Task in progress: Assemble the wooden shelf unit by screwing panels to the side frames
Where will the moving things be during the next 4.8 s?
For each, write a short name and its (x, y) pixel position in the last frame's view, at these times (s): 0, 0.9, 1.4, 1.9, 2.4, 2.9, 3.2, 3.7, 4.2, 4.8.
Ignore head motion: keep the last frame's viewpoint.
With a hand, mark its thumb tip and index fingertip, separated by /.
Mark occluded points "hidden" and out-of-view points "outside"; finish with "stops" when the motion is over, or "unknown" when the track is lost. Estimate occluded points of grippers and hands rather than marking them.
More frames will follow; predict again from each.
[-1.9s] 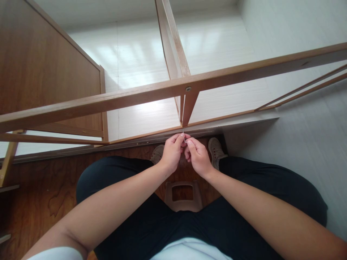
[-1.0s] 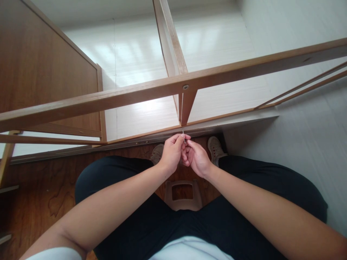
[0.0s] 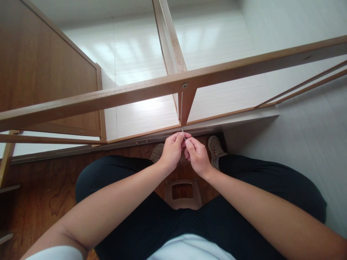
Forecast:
right hand: (186, 141)/(184, 150) (186, 141)/(185, 151) (186, 141)/(184, 144) (186, 140)/(185, 142) (185, 141)/(184, 143) (186, 140)/(182, 142) (185, 139)/(184, 148) (185, 138)/(184, 149) (185, 138)/(184, 150) (186, 136)/(182, 144)

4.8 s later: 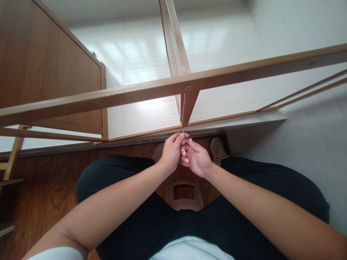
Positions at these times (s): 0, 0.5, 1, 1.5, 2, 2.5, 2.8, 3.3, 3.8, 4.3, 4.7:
right hand: (188, 138)/(183, 145) (183, 140)/(184, 144) (183, 142)/(182, 150) (187, 140)/(184, 151) (189, 137)/(183, 149) (187, 137)/(185, 147) (185, 138)/(184, 147) (185, 139)/(185, 152) (186, 138)/(186, 154) (189, 137)/(184, 150) (188, 136)/(184, 145)

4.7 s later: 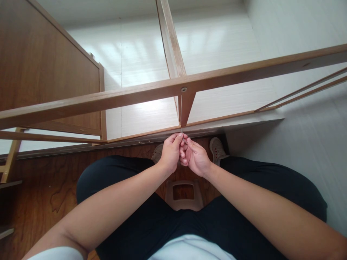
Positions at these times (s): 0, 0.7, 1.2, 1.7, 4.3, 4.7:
left hand: (186, 133)/(186, 139) (186, 134)/(186, 140) (193, 149)/(192, 154) (172, 171)/(176, 164) unknown
right hand: (187, 137)/(183, 146) (184, 141)/(184, 153) (185, 136)/(182, 143) (166, 170)/(165, 167) unknown

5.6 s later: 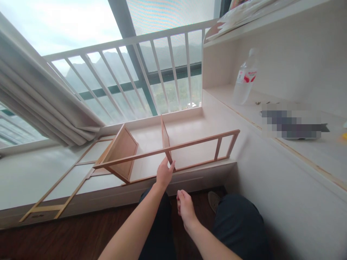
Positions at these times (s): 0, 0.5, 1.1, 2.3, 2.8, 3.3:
left hand: (174, 161)/(174, 159) (163, 165)/(162, 160) (119, 175)/(118, 177) unknown
right hand: (177, 189)/(179, 199) (174, 191)/(177, 202) (165, 198)/(169, 208) (171, 208)/(176, 216) (169, 206)/(179, 214) (167, 209)/(174, 218)

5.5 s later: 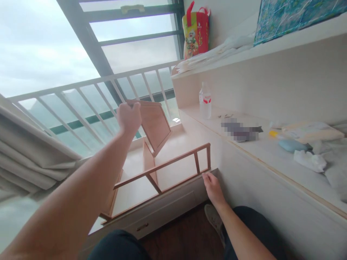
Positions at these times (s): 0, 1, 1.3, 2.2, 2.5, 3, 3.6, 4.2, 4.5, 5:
wooden shelf panel: (151, 126) (181, 142) (181, 140) (188, 135) (186, 137) (184, 138) (186, 137) (188, 148) (188, 151) (189, 151)
left hand: (142, 106)/(142, 113) (180, 134)/(178, 134) (187, 143)/(186, 139) (199, 136)/(196, 146) (198, 136)/(196, 145) (200, 138)/(197, 150) (201, 139)/(195, 150) (210, 118)/(205, 125) (221, 113)/(219, 116) (220, 115)/(219, 116)
right hand: (203, 173)/(207, 182) (196, 150)/(191, 153) (196, 151)/(192, 154) (200, 153)/(195, 153) (200, 156)/(195, 152) (192, 156)/(192, 154) stops

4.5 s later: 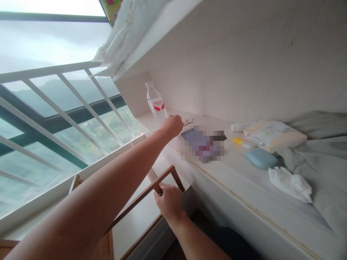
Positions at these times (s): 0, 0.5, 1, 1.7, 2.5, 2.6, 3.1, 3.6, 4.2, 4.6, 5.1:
wooden shelf panel: (153, 178) (155, 178) (154, 177) (140, 166) (137, 166) (137, 167) (136, 167) (141, 166) (141, 164) (143, 164) (144, 163)
small metal screw: hidden hidden hidden hidden (159, 163) (160, 162) (165, 169) (173, 185) (168, 182) stops
left hand: (182, 123)/(180, 126) (181, 124)/(181, 125) (159, 145)/(160, 146) (156, 164)/(158, 165) (157, 165)/(159, 165) (156, 166)/(159, 166) (160, 167)/(159, 174) (162, 169)/(156, 176) stops
right hand: (157, 191)/(157, 188) (157, 190)/(156, 188) (158, 190)/(158, 188) (159, 189)/(162, 188) (162, 163)/(162, 161) (161, 163)/(162, 162) (165, 172)/(167, 176) (173, 184)/(177, 194) (167, 185)/(166, 185) stops

